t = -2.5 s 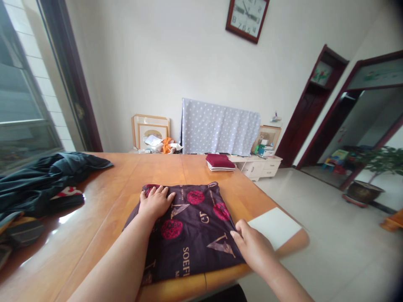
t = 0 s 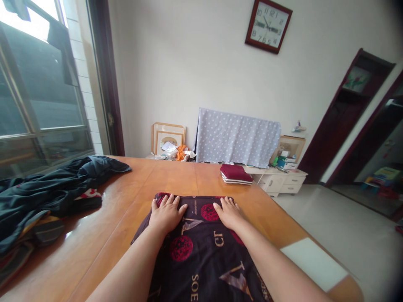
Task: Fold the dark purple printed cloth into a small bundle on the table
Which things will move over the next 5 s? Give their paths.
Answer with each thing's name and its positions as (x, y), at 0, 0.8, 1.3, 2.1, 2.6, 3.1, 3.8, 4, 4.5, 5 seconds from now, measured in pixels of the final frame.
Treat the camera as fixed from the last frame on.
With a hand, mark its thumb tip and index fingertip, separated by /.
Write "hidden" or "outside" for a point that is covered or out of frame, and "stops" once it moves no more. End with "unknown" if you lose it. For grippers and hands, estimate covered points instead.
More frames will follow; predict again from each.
dark purple printed cloth: (197, 240) (195, 242) (192, 244) (192, 243) (191, 242) (192, 243) (201, 245) (201, 245) (201, 245) (198, 264)
left hand: (187, 205)/(181, 198) (177, 201)/(173, 198) (160, 198)/(157, 199) (194, 215)/(195, 214) (192, 211)/(191, 214) (176, 199)/(177, 199) (85, 242)/(96, 247) (24, 299)/(49, 293) outside outside

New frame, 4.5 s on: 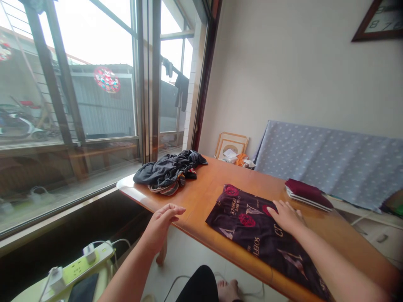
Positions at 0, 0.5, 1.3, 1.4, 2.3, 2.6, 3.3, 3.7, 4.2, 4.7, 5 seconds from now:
dark purple printed cloth: (260, 226) (261, 226) (257, 219) (257, 220) (256, 221) (256, 222) (257, 220) (258, 221) (256, 218) stops
left hand: (178, 209)/(182, 211) (204, 214)/(203, 220) (223, 213)/(220, 219) (222, 214)/(220, 219) (219, 216)/(220, 219) (219, 216)/(219, 218) (218, 214)/(219, 216) (219, 213)/(219, 215) (220, 215)/(219, 215) (224, 214)/(222, 215) (261, 230)/(264, 233)
right hand: (270, 208)/(274, 201) (219, 226)/(218, 222) (245, 201)/(244, 207) (242, 196)/(240, 201) (232, 184)/(232, 185) (233, 184)/(233, 182) (242, 192)/(244, 191) (262, 204)/(264, 201) (281, 225)/(282, 218) (324, 258)/(315, 253) (334, 272)/(336, 286)

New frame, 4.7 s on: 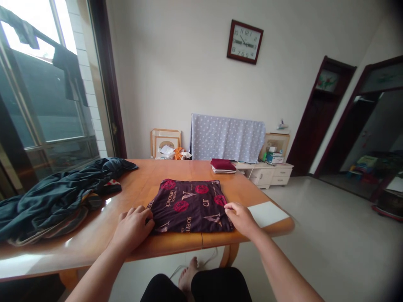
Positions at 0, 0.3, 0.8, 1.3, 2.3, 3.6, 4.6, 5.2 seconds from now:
left hand: (154, 219)/(153, 221) (189, 214)/(191, 215) (224, 208)/(222, 212) (221, 203)/(219, 206) (219, 204)/(217, 204) (219, 217)/(223, 215) (224, 226)/(226, 218) (223, 218)/(225, 220)
right hand: (229, 209)/(226, 208) (234, 215)/(237, 222) (232, 219)/(230, 221) (239, 208)/(237, 209) (226, 207)/(225, 201) (239, 218)/(236, 211) (236, 206)/(234, 209) (230, 225)/(228, 212)

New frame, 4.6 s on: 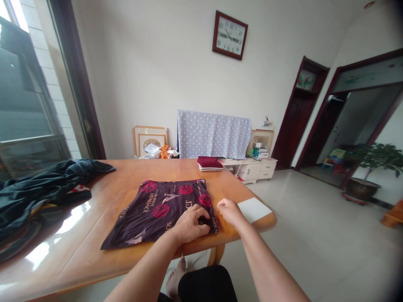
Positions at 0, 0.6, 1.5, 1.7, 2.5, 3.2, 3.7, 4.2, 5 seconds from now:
dark purple printed cloth: (169, 209) (169, 210) (170, 209) (170, 204) (164, 182) (160, 216) (165, 213) stops
left hand: (206, 229)/(209, 221) (206, 221)/(207, 223) (130, 239)/(137, 235) (130, 224)/(134, 223) (122, 175)/(123, 175) (124, 189)/(125, 188) (131, 180)/(127, 178) unknown
right hand: (220, 206)/(219, 209) (213, 228)/(210, 214) (211, 227)/(202, 225) (209, 218)/(203, 217) (207, 158)/(203, 156) (187, 172)/(186, 171) (189, 175)/(190, 176) (197, 179)/(197, 183) (195, 176)/(197, 181)

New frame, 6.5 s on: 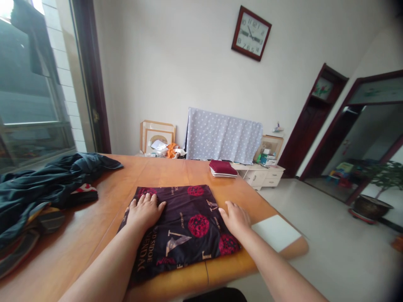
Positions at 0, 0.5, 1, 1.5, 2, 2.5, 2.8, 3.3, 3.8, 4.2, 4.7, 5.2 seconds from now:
dark purple printed cloth: (179, 222) (180, 224) (176, 225) (174, 231) (172, 230) (173, 235) (174, 240) stops
left hand: (165, 203)/(157, 197) (164, 202)/(158, 200) (109, 218)/(111, 223) (119, 283)/(104, 278) (86, 293)/(93, 284) (104, 285)/(113, 271) (104, 269)/(108, 261) (94, 275)/(101, 263) (84, 266)/(89, 260) (114, 250)/(106, 254) (111, 251)/(118, 245) (108, 251)/(118, 246)
right hand: (221, 210)/(226, 207) (223, 218)/(223, 223) (217, 229)/(222, 236) (217, 229)/(222, 237) (217, 229)/(221, 237) (214, 231)/(217, 236) (183, 268)/(182, 264) (174, 267)/(174, 273) (138, 255)/(141, 265) (146, 248)/(151, 253) (144, 252)/(147, 257) (119, 291)/(111, 295)

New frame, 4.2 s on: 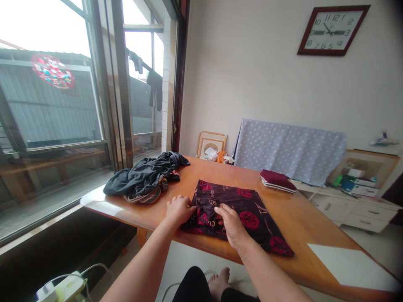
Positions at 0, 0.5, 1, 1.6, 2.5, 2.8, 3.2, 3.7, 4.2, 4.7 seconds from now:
left hand: (195, 206)/(190, 208) (194, 206)/(196, 205) (192, 206)/(195, 206) (201, 206)/(201, 208) (204, 212)/(206, 212) (211, 206)/(213, 208) (215, 217)/(213, 205) (227, 220)/(222, 207) (230, 233)/(221, 208) (229, 232)/(221, 207)
right hand: (216, 209)/(218, 214) (215, 210)/(216, 214) (202, 224)/(198, 224) (237, 221)/(234, 225) (253, 231)/(251, 237) (271, 234)/(268, 236) (278, 246)/(273, 242) (253, 242)/(246, 239) (263, 243)/(257, 242) unknown

